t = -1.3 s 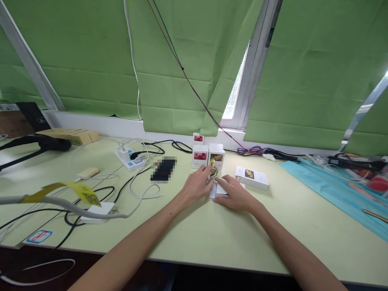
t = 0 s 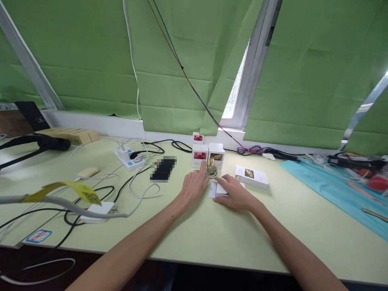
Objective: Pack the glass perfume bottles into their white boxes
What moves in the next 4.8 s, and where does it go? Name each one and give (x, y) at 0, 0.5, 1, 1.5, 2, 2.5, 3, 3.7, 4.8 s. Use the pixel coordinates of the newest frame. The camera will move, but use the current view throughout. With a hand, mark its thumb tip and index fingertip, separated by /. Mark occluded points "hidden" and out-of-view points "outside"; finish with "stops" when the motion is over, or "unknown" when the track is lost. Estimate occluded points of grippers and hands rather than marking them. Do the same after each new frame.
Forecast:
left hand: (207, 177)/(206, 170) (207, 175)/(203, 168) (207, 171)/(200, 166) (209, 172)/(199, 169) (209, 173)/(198, 172) (210, 174)/(198, 174) (212, 175)/(200, 175) stops
right hand: (215, 198)/(214, 179) (216, 199)/(214, 179) (217, 197)/(215, 176) (216, 196)/(216, 170) (216, 195)/(216, 170) (216, 194)/(216, 169) (216, 192)/(217, 169) (216, 192)/(218, 169) (216, 192)/(217, 175)

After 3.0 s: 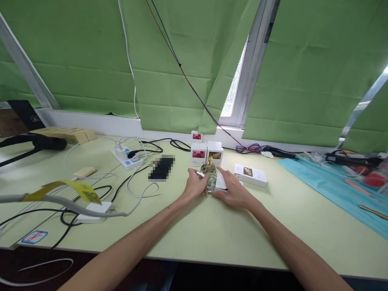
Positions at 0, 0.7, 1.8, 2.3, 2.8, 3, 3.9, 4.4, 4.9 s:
left hand: (210, 173)/(199, 174) (211, 175)/(200, 175) (212, 174)/(200, 175) (200, 167)/(199, 173) (201, 167)/(206, 173) (202, 167)/(211, 175) (203, 168)/(214, 174) stops

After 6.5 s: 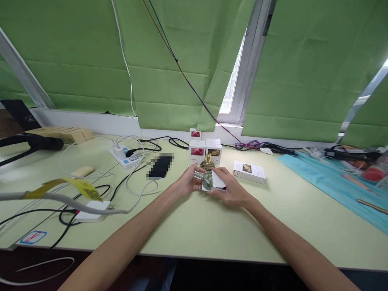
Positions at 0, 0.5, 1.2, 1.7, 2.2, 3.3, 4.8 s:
glass perfume bottle with silver cap: (206, 179) (205, 180) (206, 180) (211, 173) (214, 170) (217, 170) (214, 175)
open white perfume box: (219, 183) (218, 183) (219, 183) (224, 178) (228, 178) (221, 184) (218, 186)
left hand: (199, 165)/(204, 171) (203, 171)/(205, 172) (203, 171)/(204, 172) (203, 158)/(209, 166) (220, 180)/(213, 162) (221, 178)/(210, 158) (216, 165)/(216, 160)
right hand: (210, 191)/(209, 170) (210, 194)/(208, 171) (210, 193)/(208, 171) (214, 185)/(213, 166) (218, 180)/(217, 164) (218, 183)/(218, 162) (211, 190)/(214, 164)

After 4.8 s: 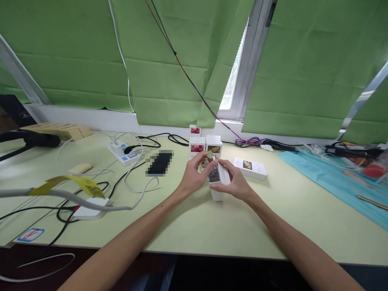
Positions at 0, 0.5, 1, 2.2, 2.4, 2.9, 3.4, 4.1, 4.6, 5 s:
left hand: (216, 162)/(215, 157) (216, 161)/(216, 158) (215, 161)/(215, 158) (214, 160)/(214, 163) (214, 160)/(214, 164) (214, 160)/(214, 165) (214, 160)/(214, 162) (210, 159)/(208, 164) stops

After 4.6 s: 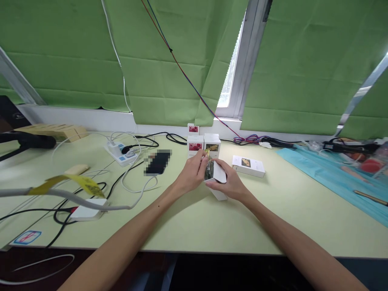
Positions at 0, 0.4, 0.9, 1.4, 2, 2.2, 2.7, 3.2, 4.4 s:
glass perfume bottle with silver cap: (209, 170) (209, 170) (209, 170) (210, 170) (211, 175) (213, 180) stops
left hand: (207, 158)/(206, 164) (208, 158)/(206, 164) (208, 158)/(207, 163) (209, 158)/(207, 164) (209, 164)/(204, 175) (211, 179)/(206, 183) (209, 185)/(206, 187) (209, 185)/(208, 187) (210, 184)/(210, 186)
right hand: (206, 183)/(210, 161) (207, 183)/(210, 161) (207, 183)/(210, 161) (208, 183)/(211, 161) (213, 190)/(212, 170) (217, 192)/(213, 173) stops

